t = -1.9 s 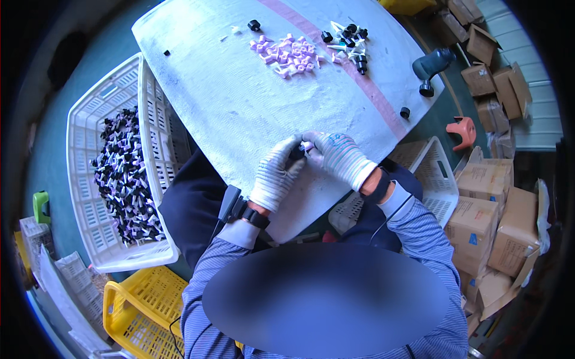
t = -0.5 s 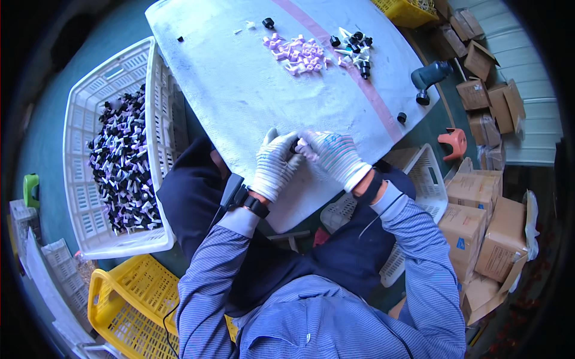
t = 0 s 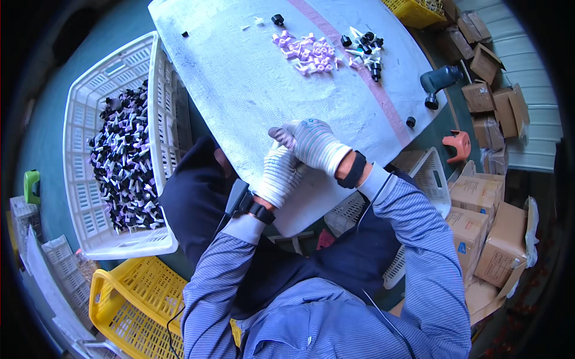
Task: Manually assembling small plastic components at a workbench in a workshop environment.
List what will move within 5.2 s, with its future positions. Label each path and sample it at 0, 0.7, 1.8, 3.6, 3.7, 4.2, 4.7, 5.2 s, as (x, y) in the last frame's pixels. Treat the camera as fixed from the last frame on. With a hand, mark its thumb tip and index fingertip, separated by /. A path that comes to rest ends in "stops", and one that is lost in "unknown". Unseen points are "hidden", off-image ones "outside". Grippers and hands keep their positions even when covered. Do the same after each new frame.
black plastic cap: (376, 74) (376, 74) (376, 74) (376, 74) (376, 74) (376, 74) (376, 74) (362, 95)
black plastic cap: (375, 66) (375, 66) (375, 66) (375, 66) (375, 66) (375, 66) (375, 66) (378, 92)
left hand: (305, 164)/(305, 144) (309, 167)/(306, 149) (307, 167)/(304, 155) (95, 205)/(102, 181) (106, 191)/(110, 178) (245, 93)/(254, 87) (281, 101)/(285, 99) (297, 108)/(298, 107)
right hand: (273, 140)/(279, 143) (277, 140)/(281, 140) (269, 140)/(277, 143) (403, 191)/(397, 182) (408, 186)/(402, 177) (384, 109)/(378, 108) (374, 52)/(376, 47) (381, 70)/(384, 66)

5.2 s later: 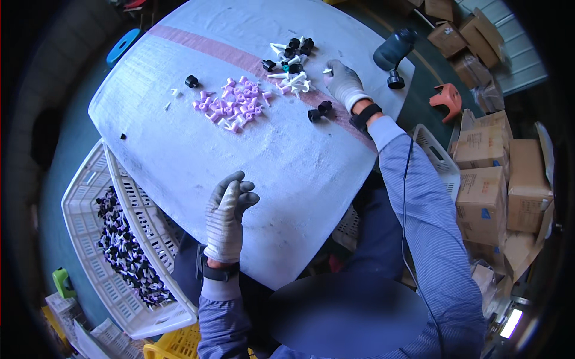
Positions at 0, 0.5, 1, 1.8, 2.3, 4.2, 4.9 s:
white plastic stem: (328, 71) (337, 103) (321, 149) (285, 199) (296, 198) hidden hidden
black plastic cap: (314, 115) (336, 153) (325, 154) (286, 207) (294, 209) (291, 199) (287, 208)
left hand: (234, 184)/(241, 175) (254, 187)/(259, 178) (267, 191)/(270, 183) (274, 207)/(295, 199) (278, 210)/(295, 201) (279, 211)/(282, 189) (293, 212)/(293, 199)
right hand: (325, 74)/(328, 67) (330, 111)/(335, 102) (319, 152)/(324, 143) (279, 208)/(277, 188) (297, 200)/(290, 178) (292, 215)/(296, 205) (291, 214)/(293, 203)

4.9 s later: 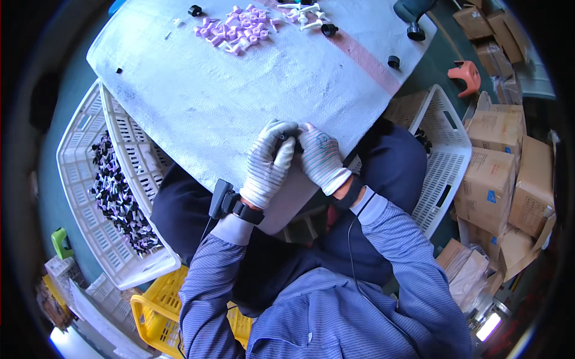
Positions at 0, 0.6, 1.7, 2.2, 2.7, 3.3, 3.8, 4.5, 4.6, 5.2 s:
black plastic cap: (287, 140) (287, 150) (283, 147) (278, 136) (277, 127) (284, 127) (288, 133) hidden hidden hidden
left hand: (293, 140)/(294, 126) (297, 148)/(298, 133) (294, 146)/(290, 129) (293, 142)/(286, 122) (288, 132)/(286, 113) (286, 130)/(292, 114) (276, 124)/(288, 115) (273, 129)/(286, 124) (273, 128)/(288, 125) (274, 128)/(291, 123)
right hand: (291, 147)/(294, 135) (292, 147)/(291, 142) (292, 147)/(292, 134) (298, 141)/(292, 130) (296, 140)/(295, 134) (299, 139)/(295, 144) (293, 145)/(294, 135) (283, 148)/(282, 143) (283, 148)/(282, 144) (288, 145)/(286, 159)

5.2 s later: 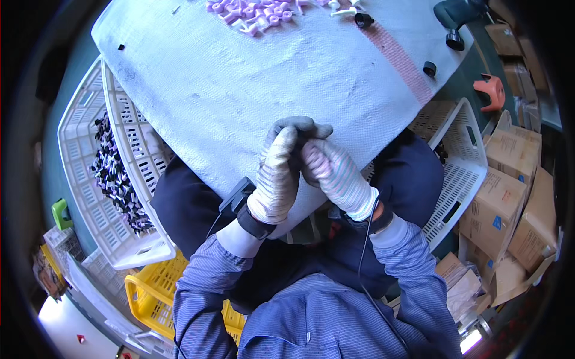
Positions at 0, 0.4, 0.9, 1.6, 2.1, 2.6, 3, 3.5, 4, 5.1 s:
black plastic cap: hidden (289, 134) (299, 131) (325, 142) (329, 133) (332, 134) (326, 138) (328, 135) (330, 137) (342, 124)
left hand: (289, 130)/(310, 124) (286, 118)/(301, 114) (317, 132)/(325, 125) (342, 150)/(346, 140) (350, 135)/(352, 123) (352, 145)/(348, 125) (343, 148)/(339, 129) (345, 145)/(343, 128) (344, 143)/(342, 129) (355, 131)/(349, 115)
right hand: (303, 149)/(298, 163) (299, 152)/(289, 151) (309, 147)/(307, 140) (326, 150)/(328, 140) (340, 143)/(339, 137) (337, 147)/(336, 136) (334, 145)/(334, 136) (332, 148)/(333, 138) (334, 144)/(334, 136) (350, 140)/(352, 130)

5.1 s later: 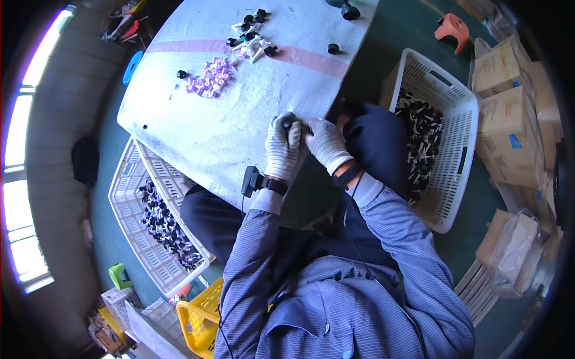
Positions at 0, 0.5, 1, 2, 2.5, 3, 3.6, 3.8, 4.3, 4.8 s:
black plastic cap: (288, 125) (291, 127) (290, 129) (282, 128) (285, 126) (285, 113) (284, 115) (287, 117) stops
left hand: (294, 124)/(290, 117) (300, 129)/(292, 120) (296, 131)/(290, 121) (289, 129)/(288, 121) (292, 127)/(290, 118) (294, 113)/(289, 104) (293, 117)/(289, 108) stops
right hand: (303, 133)/(304, 127) (300, 131)/(299, 128) (299, 138)/(297, 133) (292, 140)/(292, 133) (292, 135)/(295, 130) (291, 118)/(294, 114) (297, 124)/(296, 118) stops

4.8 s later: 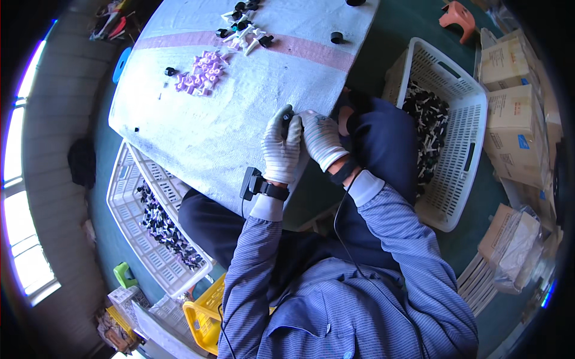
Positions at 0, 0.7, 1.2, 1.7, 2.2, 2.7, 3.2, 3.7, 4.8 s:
white plastic stem: hidden hidden hidden hidden hidden hidden hidden (280, 114) (286, 160)
black plastic cap: (287, 118) (288, 121) (288, 125) (287, 115) (300, 120) (281, 118) (278, 118) (265, 106) (268, 153)
left hand: (296, 121)/(288, 109) (294, 124)/(292, 113) (295, 126)/(291, 114) (294, 116)/(290, 105) (307, 119)/(304, 109) (288, 118)/(283, 107) (285, 118)/(280, 106) (273, 108)/(270, 100) (271, 156)/(273, 139)
right hand: (299, 121)/(298, 118) (300, 125)/(298, 124) (301, 125)/(298, 124) (293, 121)/(295, 116) (308, 119)/(308, 117) (295, 129)/(298, 119) (292, 129)/(296, 121) (298, 124)/(303, 121) (285, 164)/(289, 166)

